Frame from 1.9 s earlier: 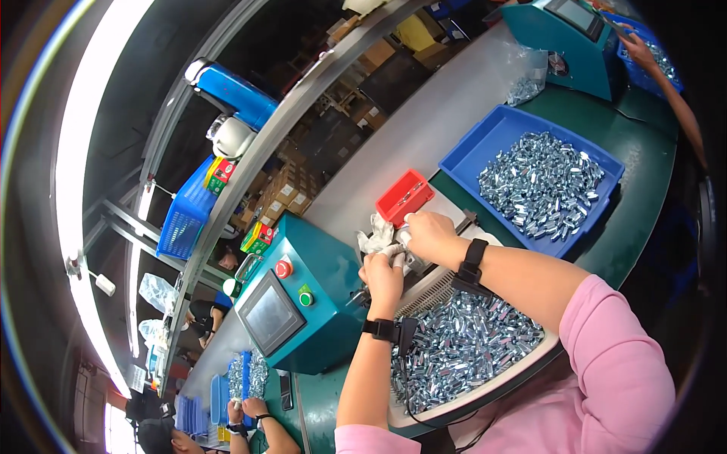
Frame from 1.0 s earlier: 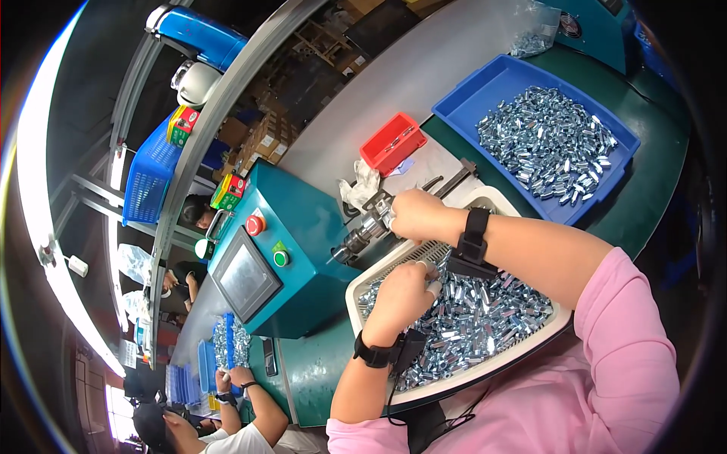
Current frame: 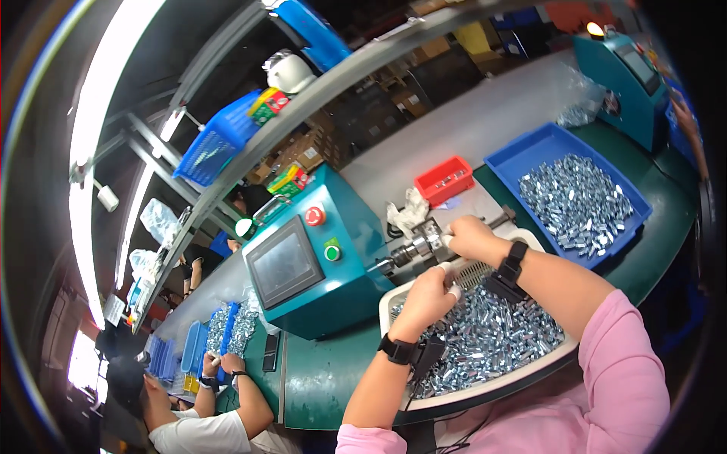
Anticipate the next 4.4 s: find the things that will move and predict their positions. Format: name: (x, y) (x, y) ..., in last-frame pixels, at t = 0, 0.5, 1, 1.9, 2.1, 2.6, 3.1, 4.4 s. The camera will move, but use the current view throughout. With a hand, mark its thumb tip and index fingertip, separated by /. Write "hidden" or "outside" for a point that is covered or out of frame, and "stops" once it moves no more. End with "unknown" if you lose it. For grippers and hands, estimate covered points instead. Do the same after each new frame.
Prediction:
metal sliding fixture: (433, 238) (430, 236) (461, 225) (453, 232) (455, 234) (452, 235) (442, 233) (432, 239)
left hand: (458, 287)/(455, 276) (461, 278)/(461, 269) (464, 268)/(465, 261) (437, 239)/(435, 231) (439, 234)/(438, 229) (435, 232)/(430, 228) (451, 253)/(448, 247) (482, 295)/(480, 294)
right hand: (451, 240)/(454, 244) (449, 234)/(461, 227) (550, 174)/(553, 164) (451, 206)/(453, 202) (451, 208)/(454, 204) (449, 214)/(454, 213) (452, 219)/(461, 219) (450, 228)/(455, 232)

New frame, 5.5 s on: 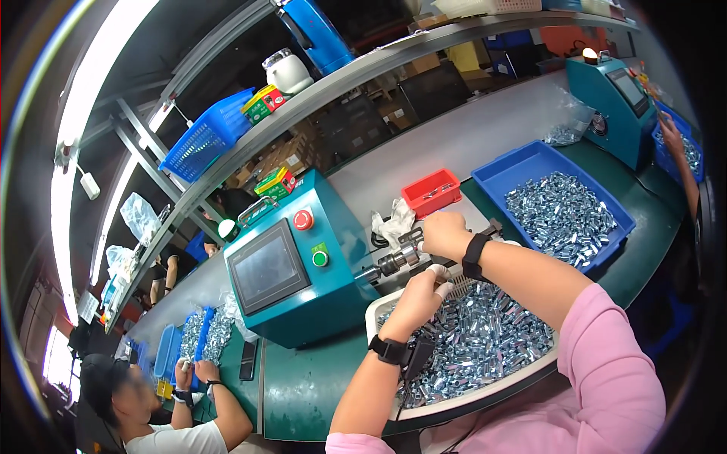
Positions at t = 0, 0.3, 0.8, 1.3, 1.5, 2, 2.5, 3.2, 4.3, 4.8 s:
metal sliding fixture: (413, 245) (447, 245) (423, 245) (433, 248) (431, 249) (419, 241) (418, 243) (419, 250) (446, 246) (436, 244)
left hand: (448, 283)/(446, 277) (434, 270)/(433, 261) (417, 262)/(413, 253) (419, 249)/(417, 244) (417, 249)/(415, 244) (442, 321)/(435, 315) (456, 323)/(457, 311) (440, 301)/(435, 291) (439, 288)/(437, 278) (419, 244)/(415, 239)
right hand: (429, 244)/(435, 236) (498, 194)/(503, 190) (425, 232)/(431, 231) (428, 229)/(429, 224) (431, 230)/(432, 228) (426, 260)/(430, 267) (428, 255)/(432, 265) (428, 255)/(435, 259) (430, 206)/(437, 210) (431, 216)/(432, 216)

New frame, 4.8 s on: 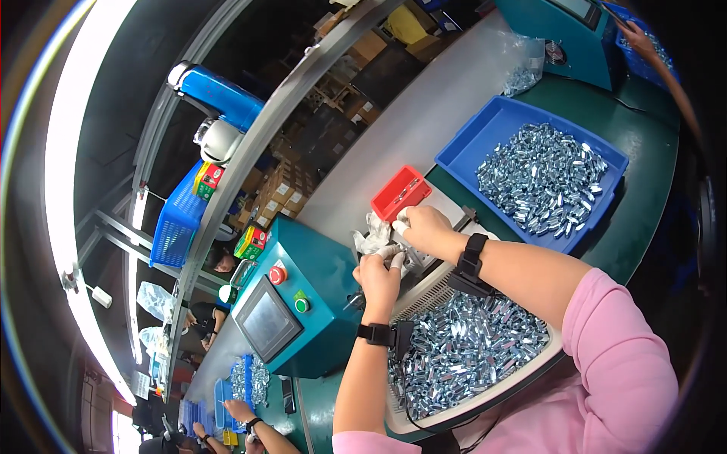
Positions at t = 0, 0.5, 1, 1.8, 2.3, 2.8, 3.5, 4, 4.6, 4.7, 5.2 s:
metal sliding fixture: (411, 252) (409, 254) (393, 257) (396, 263) (397, 262) (398, 262) (425, 248) (422, 250) (412, 255) (408, 255) (394, 259)
left hand: (396, 256)/(391, 252) (396, 258)/(392, 257) (443, 310)/(442, 301) (449, 322)/(446, 311) (449, 319)/(447, 308) (443, 304)/(441, 294) (445, 295)/(442, 285) (413, 276)/(407, 263) (400, 260)/(397, 254) (395, 259)/(392, 252) (451, 318)/(446, 312)
right hand: (399, 225)/(402, 223) (404, 229)/(406, 229) (413, 252)/(417, 256) (413, 262)/(419, 269) (412, 260)/(418, 266) (412, 250)/(423, 250) (491, 161)/(501, 152) (408, 220)/(409, 211) (410, 232)/(409, 226) (407, 231)/(405, 225) (417, 246)/(421, 247)

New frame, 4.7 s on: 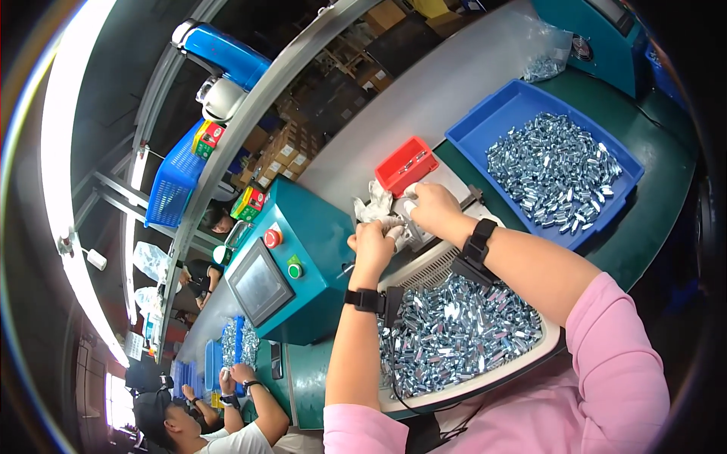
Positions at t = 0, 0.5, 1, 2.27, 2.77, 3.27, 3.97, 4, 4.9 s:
metal sliding fixture: (412, 229) (397, 232) (399, 236) (396, 234) (429, 228) (419, 230) (416, 227) (416, 227) (396, 238)
left hand: (399, 232)/(396, 225) (448, 299)/(444, 293) (448, 306)/(447, 295) (446, 287)/(447, 274) (446, 282)/(448, 268) (425, 260)/(427, 247) (400, 231)/(398, 225) (399, 230)/(396, 224) (451, 293)/(446, 289)
right hand: (414, 205)/(412, 198) (422, 222)/(426, 223) (420, 239)/(425, 246) (412, 227)/(427, 219) (492, 150)/(502, 144) (413, 200)/(419, 187) (411, 201)/(414, 194) (410, 201)/(414, 194) (420, 236)/(421, 243)

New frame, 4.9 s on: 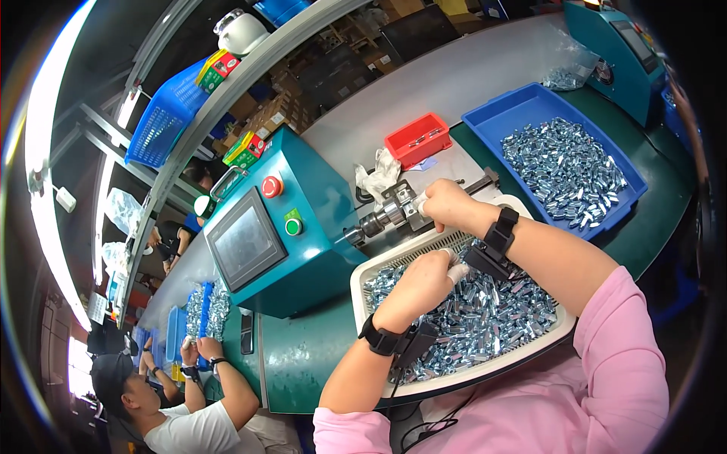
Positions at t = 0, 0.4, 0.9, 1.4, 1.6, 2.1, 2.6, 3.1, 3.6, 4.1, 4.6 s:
metal sliding fixture: (407, 205) (407, 207) (411, 206) (405, 203) (442, 200) (428, 196) (428, 196) (427, 197) (411, 199) (408, 205) (407, 204)
left hand: (460, 270)/(454, 267) (462, 271)/(452, 256) (452, 266)/(440, 259) (453, 253)/(444, 238) (455, 251)/(446, 237) (431, 226)/(432, 213) (408, 205)/(406, 198) (404, 199)/(398, 193) (425, 274)/(416, 268) (440, 264)/(435, 256) (391, 216)/(383, 207)
right hand: (429, 209)/(428, 217) (427, 210)/(428, 216) (432, 199)/(434, 205) (424, 184)/(434, 177) (493, 141)/(504, 137) (424, 163)/(430, 157) (426, 175)/(429, 166) (426, 176)/(428, 169) (429, 193)/(434, 195) (429, 212)/(429, 221) (428, 213)/(428, 221)

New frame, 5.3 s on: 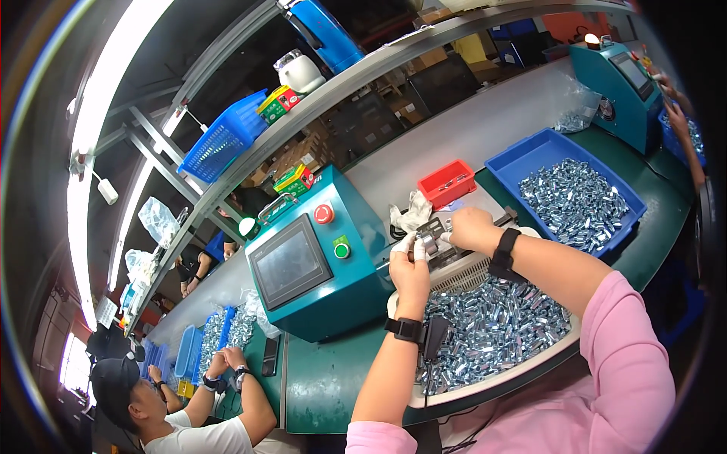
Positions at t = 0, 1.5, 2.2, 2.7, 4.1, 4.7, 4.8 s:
metal sliding fixture: (435, 238) (445, 238) (468, 232) stops
left hand: (421, 243)/(413, 235) (440, 237)/(436, 231) (435, 242)/(412, 211) (442, 234)/(428, 212) (388, 256)/(422, 218) (395, 254)/(431, 219) (394, 258)/(431, 220)
right hand: (452, 239)/(462, 241) (448, 211)/(448, 209) (428, 259)/(419, 245) (430, 250)/(422, 239) (410, 292)/(397, 280) (412, 282)/(400, 271) (412, 287)/(399, 277)

